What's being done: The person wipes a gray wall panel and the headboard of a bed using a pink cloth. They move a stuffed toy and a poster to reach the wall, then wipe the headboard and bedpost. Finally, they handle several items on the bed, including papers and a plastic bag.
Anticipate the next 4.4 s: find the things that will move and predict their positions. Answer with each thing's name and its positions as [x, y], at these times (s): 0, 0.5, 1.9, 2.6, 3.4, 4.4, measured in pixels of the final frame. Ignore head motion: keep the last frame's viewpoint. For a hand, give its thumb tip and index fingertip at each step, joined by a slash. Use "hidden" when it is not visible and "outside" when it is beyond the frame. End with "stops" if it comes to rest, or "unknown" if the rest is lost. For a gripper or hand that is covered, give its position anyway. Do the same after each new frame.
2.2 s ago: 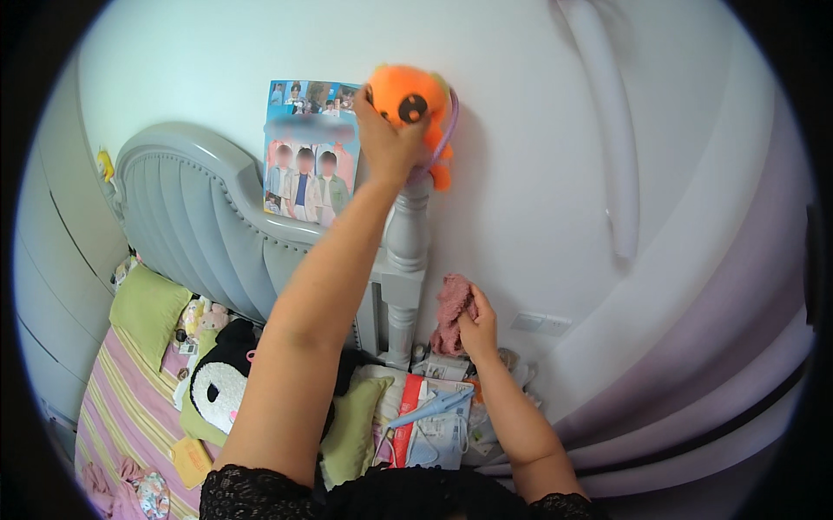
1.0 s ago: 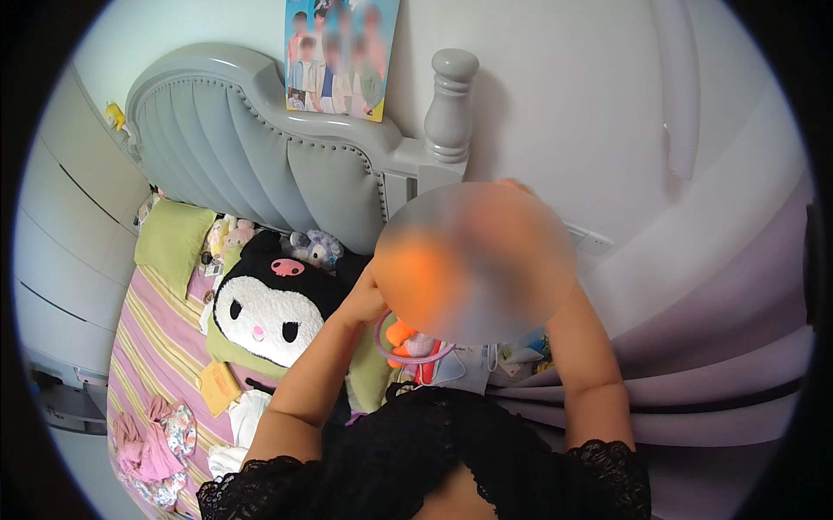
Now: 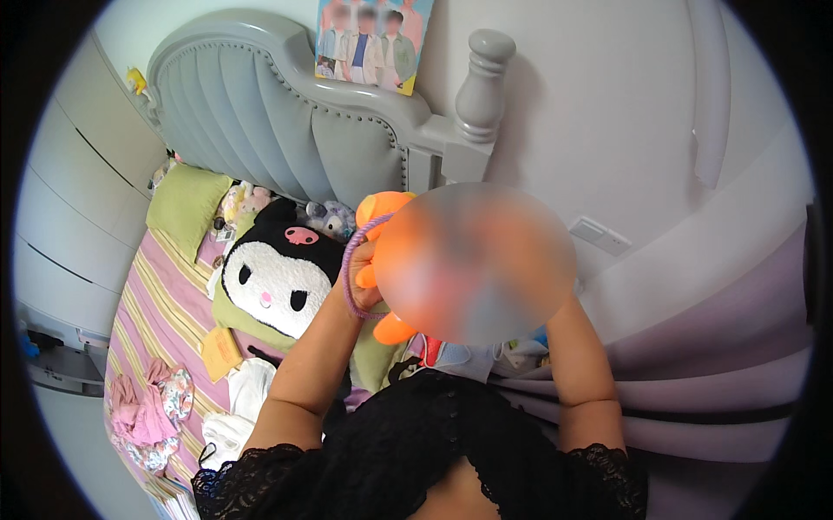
pink cloth: [456, 283] [487, 296] [541, 68] [468, 24] [473, 60] [482, 193]
orange plush toy: [400, 260] [409, 244] [439, 274] stops
left hand: [397, 233]/[419, 219] [385, 217]/[393, 206] [470, 168]/[429, 135] [494, 107]/[464, 77] [439, 159]/[430, 128] [435, 183]/[427, 167]
right hand: [495, 238]/[479, 215] [486, 286]/[466, 268] [558, 67]/[568, 49] [489, 39]/[488, 12] [461, 67]/[509, 40] [474, 195]/[493, 175]

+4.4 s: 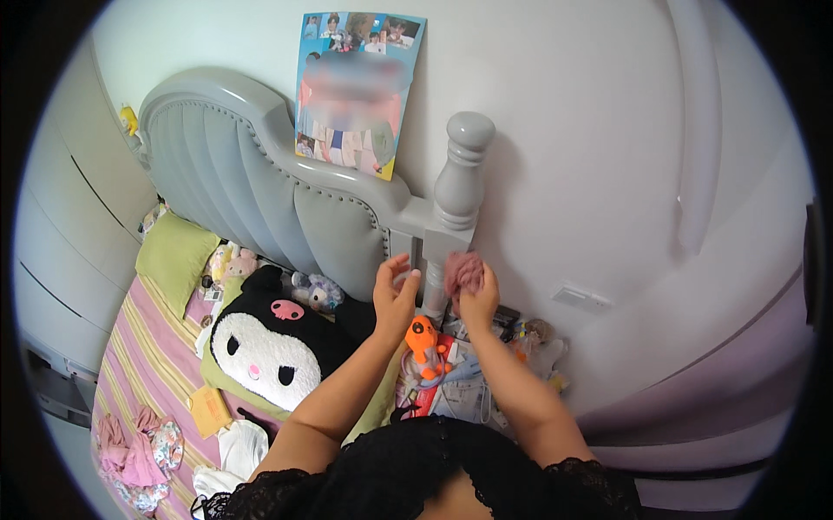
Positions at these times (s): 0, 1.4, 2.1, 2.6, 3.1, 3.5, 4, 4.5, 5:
pink cloth: [462, 276] [418, 185] [288, 191] [364, 162] [387, 209] [440, 177] [431, 155] [464, 300] [528, 300]
blue boy band poster: [355, 94] [355, 94] [353, 107] [441, 268] [482, 280] [462, 249] [505, 224] [556, 192] [570, 175]
left hand: [415, 274]/[406, 256] [423, 221]/[423, 209] [301, 210]/[288, 176] [349, 201]/[360, 162] [355, 227]/[378, 199] [436, 230]/[452, 193] [407, 205]/[417, 171] [462, 324]/[475, 307] [495, 344]/[523, 330]
right hand: [454, 278]/[473, 256] [457, 131]/[460, 116] [390, 133]/[397, 138] [489, 310]/[491, 299] [545, 314]/[545, 300] [523, 292]/[518, 277] [564, 270]/[560, 253] [593, 253]/[588, 240] [608, 252]/[605, 239]

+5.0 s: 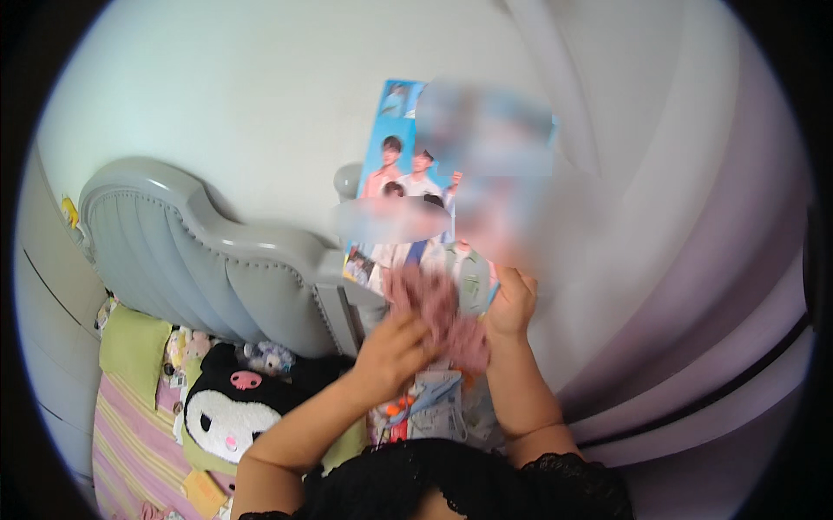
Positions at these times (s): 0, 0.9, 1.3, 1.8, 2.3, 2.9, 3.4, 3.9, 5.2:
pink cloth: [439, 315] [380, 309] [367, 326] [320, 258] [323, 336] [416, 331] [378, 340] [369, 345] [343, 347]
blue boy band poster: [449, 195] [323, 118] [323, 155] [277, 261] [554, 288] [538, 295] [506, 268] [432, 80] [379, 123]
left hand: [423, 361]/[440, 341] [364, 305]/[392, 305] [336, 301]/[352, 293] [351, 306]/[335, 276] [314, 341]/[308, 308] [420, 362]/[412, 333] [380, 346]/[376, 319] [371, 347]/[366, 327] [346, 347]/[340, 327]
right hand: [497, 251]/[491, 240] [427, 202]/[411, 187] [451, 85]/[415, 88] [348, 194]/[322, 198] [542, 186]/[518, 179] [491, 197]/[470, 199] [508, 236]/[494, 227] [592, 63]/[570, 51] [487, 55]/[472, 65]

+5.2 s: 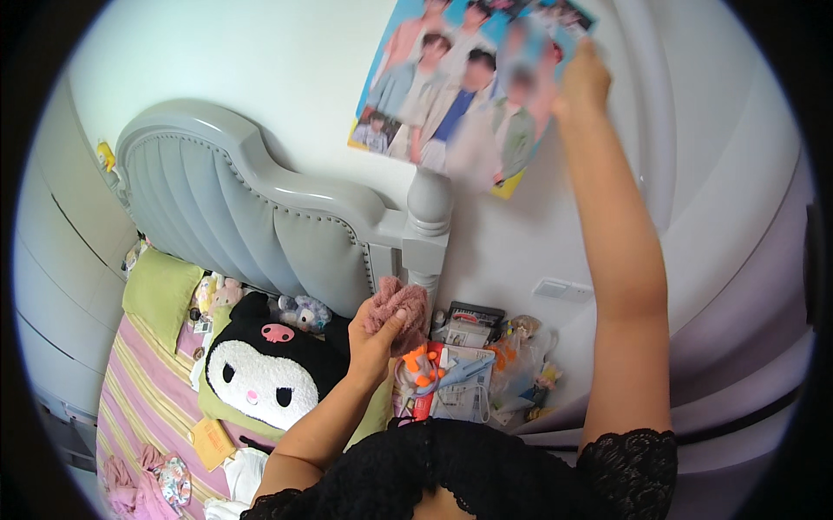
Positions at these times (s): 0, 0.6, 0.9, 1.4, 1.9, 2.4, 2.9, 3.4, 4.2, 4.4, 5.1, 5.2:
pink cloth: [397, 312] [399, 328] [407, 339] [389, 294] [373, 193] [309, 169] [362, 206] [273, 164] [401, 204] [393, 225] [413, 250] [401, 245]
blue boy band poster: [469, 84] [537, 289] [505, 339] [468, 324] stops
left hand: [401, 313]/[396, 291] [398, 324]/[392, 305] [408, 336]/[403, 319] [389, 293]/[384, 275] [373, 216]/[373, 193] [321, 182]/[310, 170] [361, 229]/[361, 208] [286, 182]/[276, 165] [396, 229]/[401, 212] [400, 248]/[401, 234] [411, 268]/[412, 233] [403, 256]/[399, 217]
right hand: [582, 39]/[564, 45] [603, 276]/[599, 273] [545, 336]/[541, 333] [511, 299]/[527, 288] [421, 176]/[419, 163] [425, 176]/[417, 169] [430, 179]/[421, 170] [428, 180]/[416, 172] [425, 181]/[414, 175] [425, 182]/[414, 175] [432, 179]/[428, 167] [432, 179]/[430, 166]

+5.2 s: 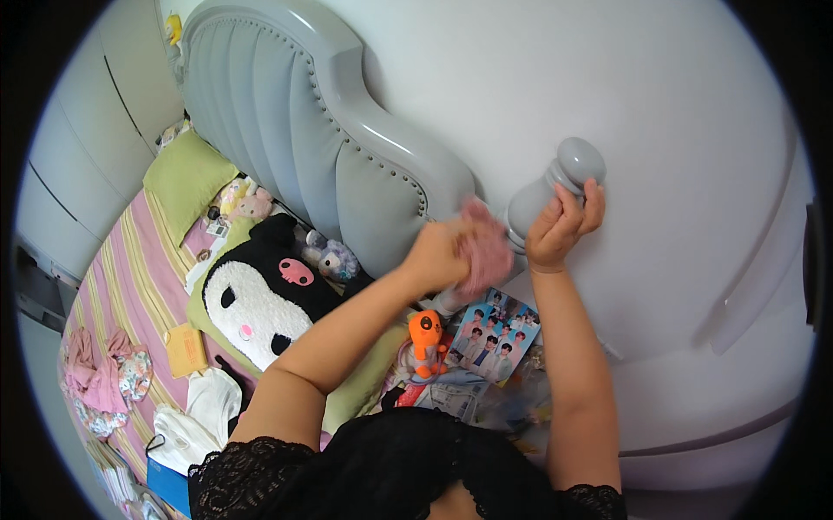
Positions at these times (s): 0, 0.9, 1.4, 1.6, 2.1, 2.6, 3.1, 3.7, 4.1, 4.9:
pink cloth: [483, 247] [572, 175] [511, 231] [486, 234] [580, 174] [548, 178] [545, 264] [549, 226] [529, 247] [467, 307]
left hand: [480, 260]/[493, 216] [579, 197]/[564, 121] [524, 250]/[515, 196] [483, 257]/[487, 225] [578, 186]/[582, 144] [557, 179]/[565, 137] [541, 279]/[552, 212] [560, 162]/[538, 123] [555, 172]/[543, 140] [556, 170]/[546, 140]
right hand: [556, 200]/[561, 185] [644, 213]/[637, 179] [612, 180]/[601, 152] [620, 183]/[600, 154] [635, 176]/[594, 153] [636, 194]/[593, 155] [527, 280]/[557, 239] [545, 236]/[544, 232] [542, 222]/[557, 208] [485, 294]/[493, 286]

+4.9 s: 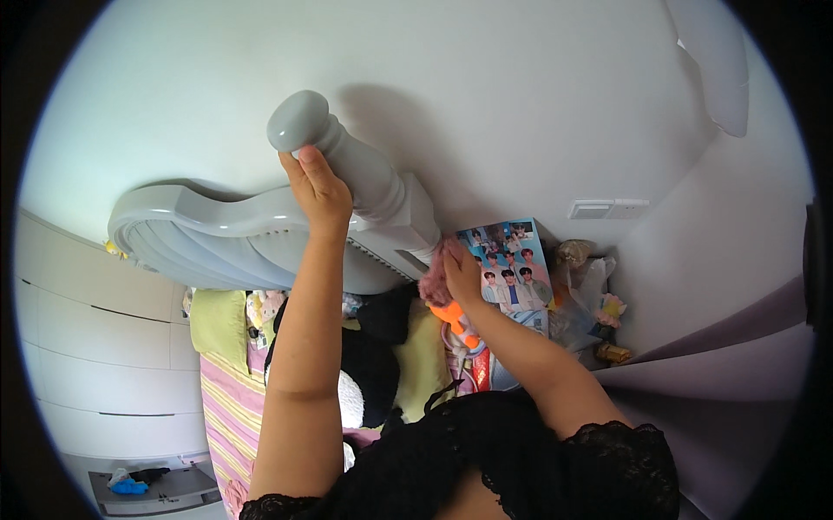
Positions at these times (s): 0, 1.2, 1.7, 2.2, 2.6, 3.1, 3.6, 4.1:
pink cloth: [440, 273] [411, 289] [432, 287] [416, 253] [408, 254] [409, 249] [437, 259] [435, 251]
left hand: [303, 147]/[297, 122] [334, 133]/[316, 118] [401, 308]/[399, 290] [430, 265]/[400, 239] [419, 262]/[398, 234] [418, 258]/[392, 226] [452, 271]/[421, 253] [445, 264]/[423, 247]
right hand: [446, 249]/[451, 234] [398, 305]/[408, 274] [430, 293]/[430, 276] [492, 245]/[486, 238] [409, 227]/[425, 176] [392, 221]/[402, 167] [400, 194]/[416, 146] [394, 195]/[406, 147]

